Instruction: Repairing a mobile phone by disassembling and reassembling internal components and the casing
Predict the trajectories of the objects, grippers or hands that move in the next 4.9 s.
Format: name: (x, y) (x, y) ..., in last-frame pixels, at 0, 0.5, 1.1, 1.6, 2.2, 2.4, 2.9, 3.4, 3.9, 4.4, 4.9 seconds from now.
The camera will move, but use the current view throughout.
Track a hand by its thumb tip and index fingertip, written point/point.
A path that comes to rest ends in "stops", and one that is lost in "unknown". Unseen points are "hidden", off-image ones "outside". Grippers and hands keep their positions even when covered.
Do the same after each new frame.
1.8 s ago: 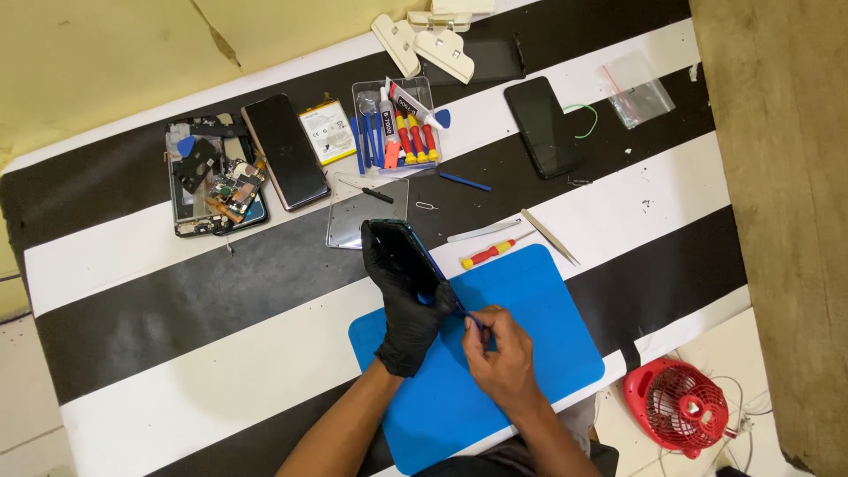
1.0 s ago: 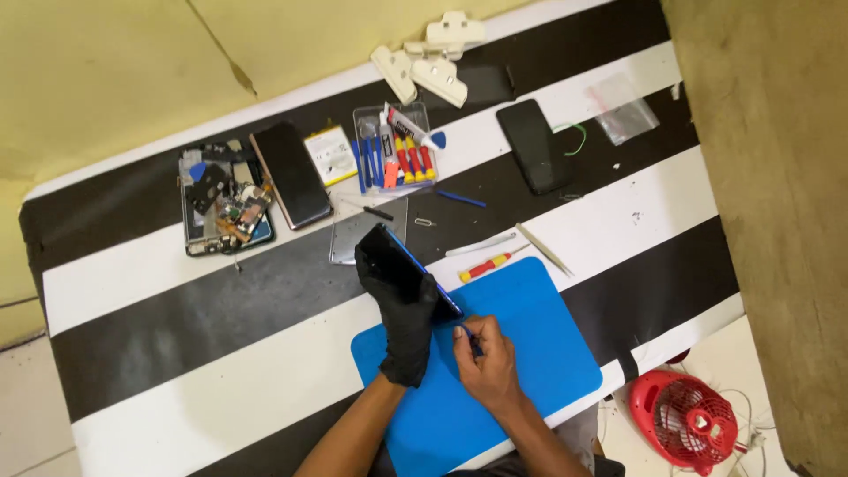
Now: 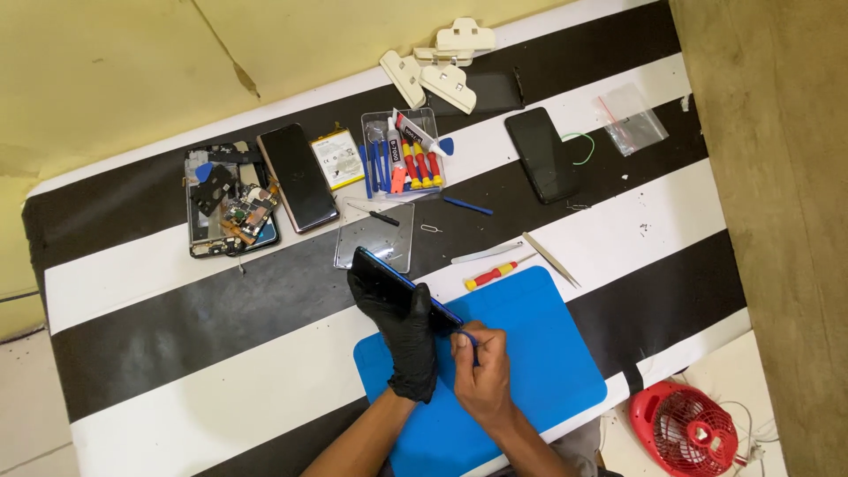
blue plastic pry pick: (469, 338) (478, 340) (479, 342) (482, 337) (486, 338) (488, 339) (484, 335) (468, 326) (454, 320) (464, 332) (463, 333)
right hand: (461, 339)/(462, 343) (468, 344)/(472, 346) (470, 335)/(473, 365) (471, 338)/(475, 336) (474, 338)/(477, 337) (476, 339)/(478, 335) (474, 340)/(476, 335) (468, 329)/(468, 332) (453, 319)/(452, 328) (465, 336)/(464, 335) (462, 338)/(463, 336)

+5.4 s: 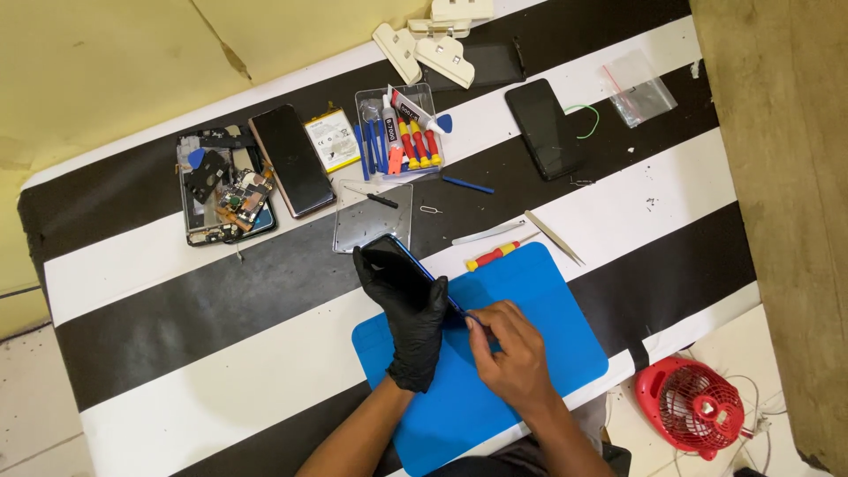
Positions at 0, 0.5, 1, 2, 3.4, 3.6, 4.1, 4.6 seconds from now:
black smartphone with blue frame: (412, 280) (416, 278) (415, 278) (422, 289) (460, 310) (463, 311) (456, 311) (457, 307)
blue plastic pry pick: (468, 314) (476, 311) (468, 313) (477, 297) (513, 289) (518, 288) (506, 288) (494, 273)
left hand: (444, 284)/(375, 262) (446, 284)/(376, 260) (446, 283)/(377, 264) (450, 279)/(370, 246) (457, 294)/(402, 229) (459, 295)/(407, 228) (468, 304)/(426, 232) (480, 313)/(444, 239)
right hand: (468, 321)/(466, 318) (472, 314)/(471, 321) (471, 319)/(466, 317) (474, 298)/(472, 295) (510, 292)/(506, 297) (512, 291)/(507, 296) (503, 291)/(501, 285) (496, 273)/(490, 275)

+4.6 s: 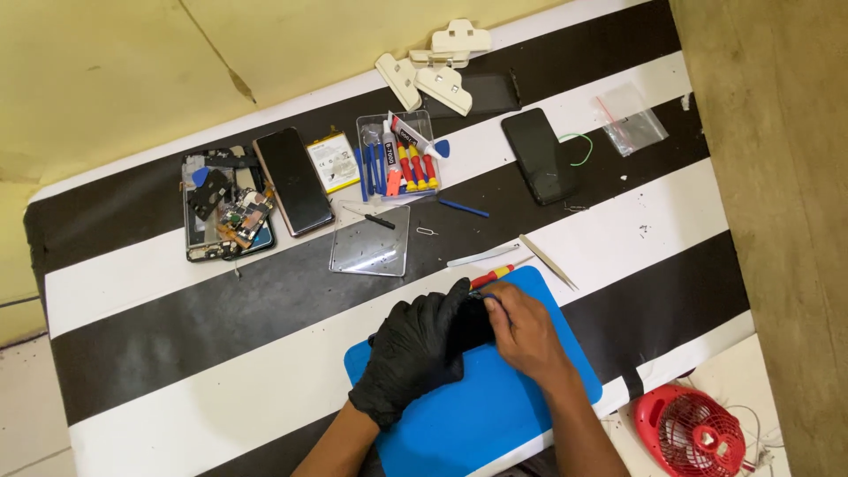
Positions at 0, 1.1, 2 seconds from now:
blue plastic pry pick: (485, 297) (508, 289) (490, 299)
left hand: (470, 336)/(436, 262) (448, 366)/(427, 283) (446, 367)/(445, 288)
right hand: (486, 297)/(481, 298) (503, 291)/(492, 296) (491, 302)/(478, 308)

